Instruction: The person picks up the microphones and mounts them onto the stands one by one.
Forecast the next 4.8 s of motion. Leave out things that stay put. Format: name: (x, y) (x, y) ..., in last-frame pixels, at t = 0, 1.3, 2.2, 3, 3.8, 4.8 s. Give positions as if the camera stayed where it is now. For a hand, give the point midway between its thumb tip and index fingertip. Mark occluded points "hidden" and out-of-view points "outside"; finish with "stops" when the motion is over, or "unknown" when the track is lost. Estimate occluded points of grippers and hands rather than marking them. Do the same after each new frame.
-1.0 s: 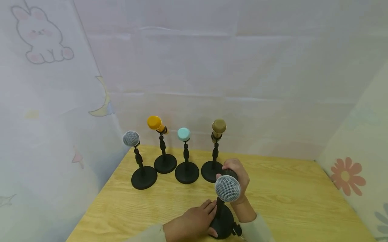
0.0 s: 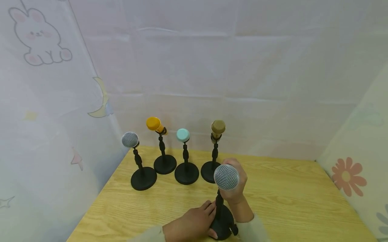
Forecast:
black microphone with silver mesh head: (226, 177) (221, 170) (230, 178) (229, 176) (223, 173) (231, 172)

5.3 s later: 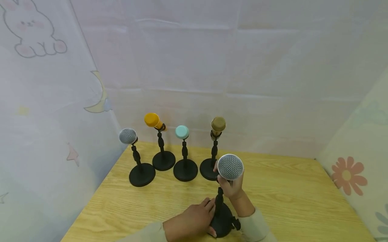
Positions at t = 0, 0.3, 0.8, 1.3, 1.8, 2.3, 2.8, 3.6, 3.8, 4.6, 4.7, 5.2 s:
black microphone with silver mesh head: (230, 167) (229, 179) (231, 179) (230, 177) (232, 180) (233, 181) (233, 180) (232, 184) (232, 184) (232, 181) stops
right hand: (222, 169) (218, 170) (219, 172) (218, 172) (219, 172) (219, 175) (217, 176) (219, 176) (218, 176) (218, 177) (218, 177) (225, 179)

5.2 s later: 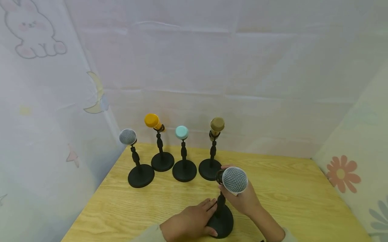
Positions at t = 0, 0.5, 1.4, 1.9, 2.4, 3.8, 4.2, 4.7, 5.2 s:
black microphone with silver mesh head: (232, 179) (232, 179) (232, 179) (232, 179) (236, 174) (247, 156) (250, 150) (253, 145) (255, 140)
black round-base microphone stand: (221, 212) (220, 212) (220, 211) (220, 210) (222, 206) (234, 188) (237, 182) (239, 178) (242, 171)
left hand: (222, 222) (221, 220) (219, 220) (220, 221) (223, 216) (234, 199) (237, 193) (240, 188) (242, 182)
right hand: (224, 178) (233, 187) (224, 219) (223, 222) (226, 220) (238, 202) (241, 195) (243, 189) (245, 182)

